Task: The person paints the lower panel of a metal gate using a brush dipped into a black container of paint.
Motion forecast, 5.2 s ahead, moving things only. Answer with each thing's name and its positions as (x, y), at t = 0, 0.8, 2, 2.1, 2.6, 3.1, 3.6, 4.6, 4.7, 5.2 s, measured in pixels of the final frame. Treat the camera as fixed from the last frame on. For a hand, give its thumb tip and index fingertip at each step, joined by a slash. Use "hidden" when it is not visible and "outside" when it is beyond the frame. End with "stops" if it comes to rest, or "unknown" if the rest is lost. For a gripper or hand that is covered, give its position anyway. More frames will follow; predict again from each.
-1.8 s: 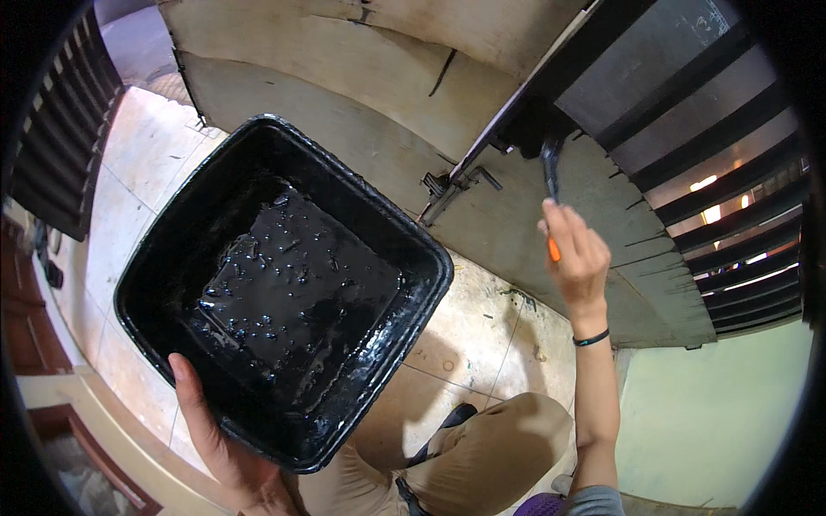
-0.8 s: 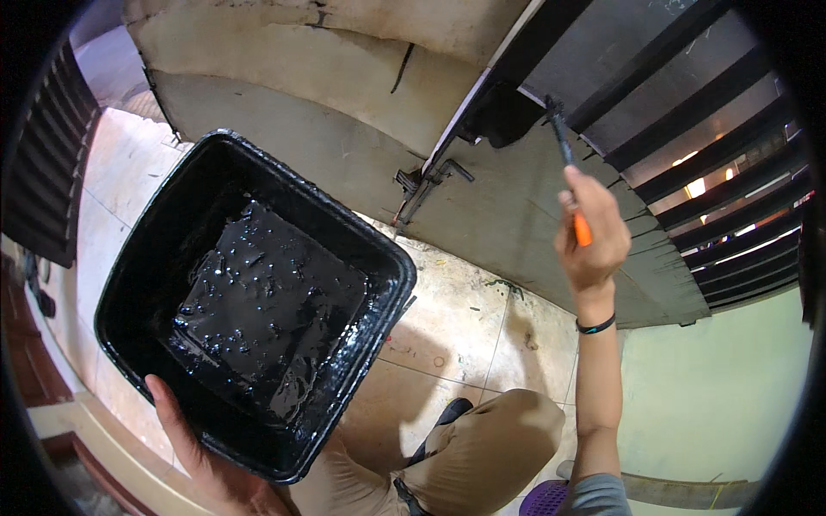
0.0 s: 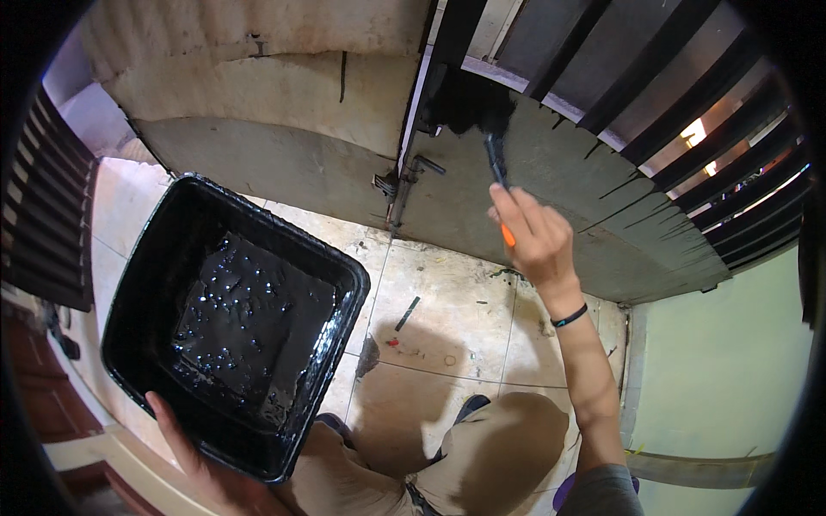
black square paint container: (236, 328) (231, 332) (221, 329) (223, 330) (215, 336) (212, 323) (220, 313) (225, 299) (225, 300) hidden
paintbrush with orange-tipped handle: (499, 181) (523, 180) (524, 146) (529, 141) (510, 176) (583, 217) (572, 248) (597, 259) (579, 270) (654, 255)
left hand: (147, 393)/(169, 358) (132, 391)/(145, 353) (138, 401)/(149, 364) (137, 402)/(150, 364) (130, 388)/(132, 349) (137, 384)/(120, 346) (146, 373)/(118, 336) (165, 368)/(124, 328) (169, 371)/(127, 331) unknown
right hand: (498, 212)/(498, 190) (516, 196)/(528, 175) (510, 169)/(519, 142) (512, 167)/(521, 140) (514, 198)/(522, 176) (580, 233)/(590, 219) (570, 260)/(583, 244) (591, 277)/(603, 264) (576, 282)/(585, 270) (644, 275)/(653, 264)

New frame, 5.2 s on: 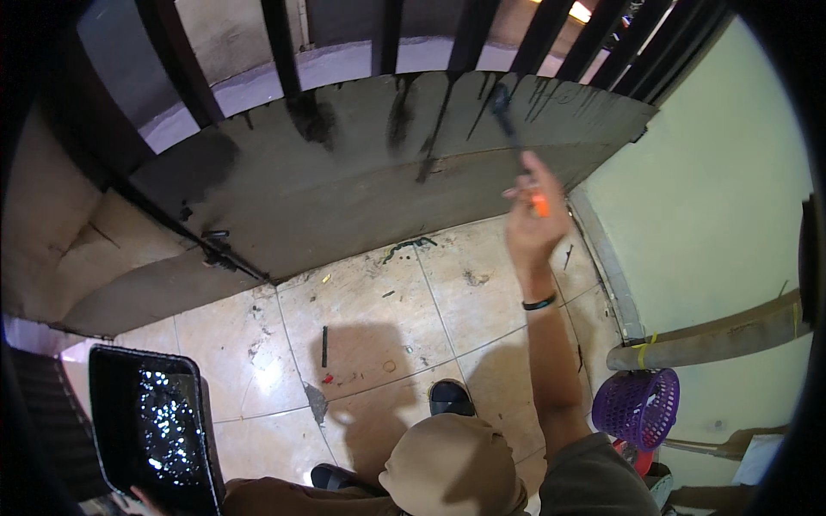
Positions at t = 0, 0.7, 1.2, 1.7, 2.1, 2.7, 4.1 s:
black square paint container: hidden hidden hidden hidden (163, 429) (186, 420) (379, 357)
paintbrush with orange-tipped handle: (519, 151) (505, 176) (519, 166) (524, 157) (434, 196) (222, 238) (473, 387)
right hand: (521, 183)/(524, 163) (512, 190)/(514, 172) (525, 182)/(527, 161) (535, 181)/(535, 163) (451, 222)/(442, 201) (255, 260)/(218, 248) (477, 375)/(473, 372)

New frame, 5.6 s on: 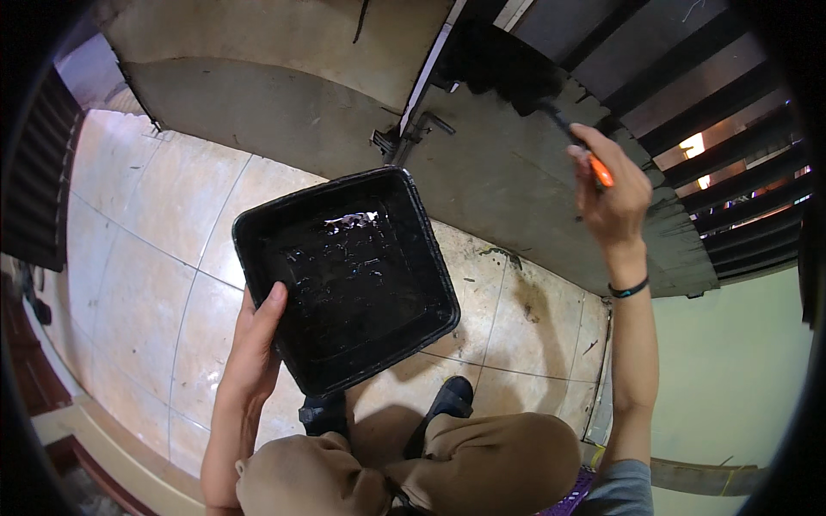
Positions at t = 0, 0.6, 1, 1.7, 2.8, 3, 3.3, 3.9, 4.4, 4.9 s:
black square paint container: (346, 279) (301, 283) (302, 280) stops
paintbrush with orange-tipped handle: (576, 139) (566, 146) (547, 166) (553, 144) (560, 157) (575, 158) (545, 177) (553, 176) (570, 165) (584, 160)
left hand: (279, 280)/(283, 261) (218, 290)/(255, 279) stops
right hand: (569, 153)/(578, 134) (559, 165)/(564, 143) (538, 196)/(540, 171) (542, 176)/(549, 153) (546, 197)/(556, 171) (550, 188)/(567, 165) (539, 204)/(552, 182) (541, 204)/(560, 176) (549, 196)/(566, 174) (555, 194)/(574, 168)

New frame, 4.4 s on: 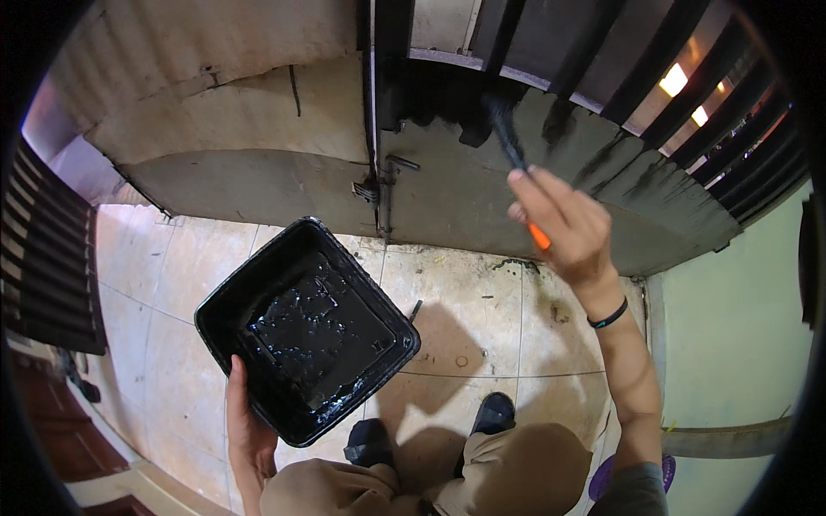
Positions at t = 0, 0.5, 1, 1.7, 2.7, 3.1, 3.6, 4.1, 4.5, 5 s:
black square paint container: (307, 332) (306, 332) (312, 335) (315, 333) (319, 332) (318, 332) (315, 335) (314, 336) (313, 339) (299, 353)
paintbrush with orange-tipped handle: (519, 168) (530, 157) (557, 142) (575, 134) (586, 140) (635, 190) (615, 172) (519, 174) (520, 162) (475, 152)
left hand: (228, 354)/(266, 335) (228, 355)/(266, 335) (233, 356)/(270, 338) (237, 353)/(273, 335) (243, 350)/(275, 334) (242, 351)/(275, 335) (240, 356)/(272, 339) (239, 359)/(272, 341) (236, 363)/(269, 345) (233, 378)/(264, 360)
right hand: (509, 205)/(515, 179) (513, 201)/(520, 171) (552, 168)/(556, 143) (600, 147)/(587, 135) (634, 163)/(606, 147) (637, 206)/(639, 184) (617, 191)/(620, 171) (502, 207)/(513, 185) (501, 194)/(506, 166) (471, 181)/(463, 152)

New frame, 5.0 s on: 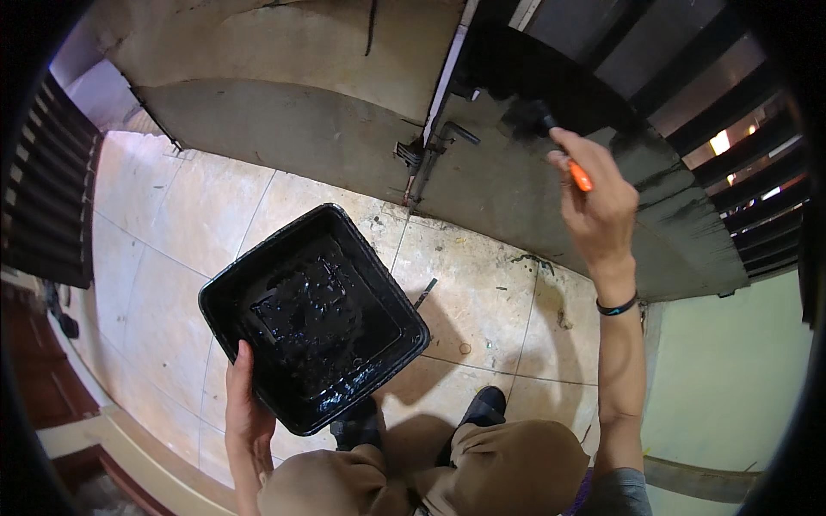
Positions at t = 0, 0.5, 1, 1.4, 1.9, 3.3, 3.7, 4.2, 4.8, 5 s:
black square paint container: (314, 319) (308, 326) (308, 328) (314, 325) (314, 328) (406, 285) (436, 281) (430, 284) (373, 297) (369, 297)
paintbrush with orange-tipped handle: (560, 146) (536, 136) (541, 155) (532, 181) (550, 138) (522, 282) (564, 259) (630, 190) (645, 184) (625, 188)
left hand: (235, 339)/(270, 320) (234, 347)/(266, 328) (237, 349)/(265, 331) (240, 347)/(268, 328) (238, 348)/(271, 328) (354, 283)/(358, 279) (389, 273)/(387, 271) (375, 281)/(379, 272) (302, 306)/(331, 293) (298, 309)/(326, 295)
right hand: (546, 173)/(551, 143) (537, 165)/(538, 140) (541, 176)/(539, 157) (528, 202)/(531, 175) (549, 161)/(549, 138) (575, 265)/(546, 269) (618, 255)/(588, 255) (626, 202)/(632, 185) (642, 201)/(649, 181) (618, 218)/(624, 198)

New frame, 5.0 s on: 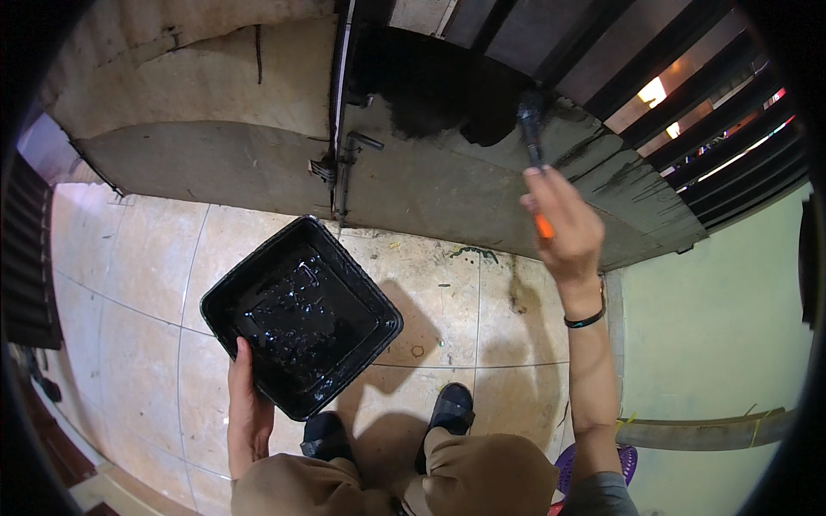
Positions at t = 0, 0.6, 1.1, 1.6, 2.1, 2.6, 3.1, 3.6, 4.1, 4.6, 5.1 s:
paintbrush with orange-tipped handle: (537, 164) (547, 164) (559, 171) (541, 157) (526, 180) (561, 176) (575, 177) (593, 173) (574, 170) (538, 164) (565, 162)
right hand: (536, 196)/(536, 175) (532, 197)/(542, 172) (543, 202)/(552, 178) (528, 193)/(535, 168) (521, 207)/(526, 183) (547, 199)/(558, 177) (564, 199)/(573, 177) (584, 198)/(593, 178) (573, 191)/(583, 169) (535, 186)/(547, 161) (553, 171)/(565, 153)

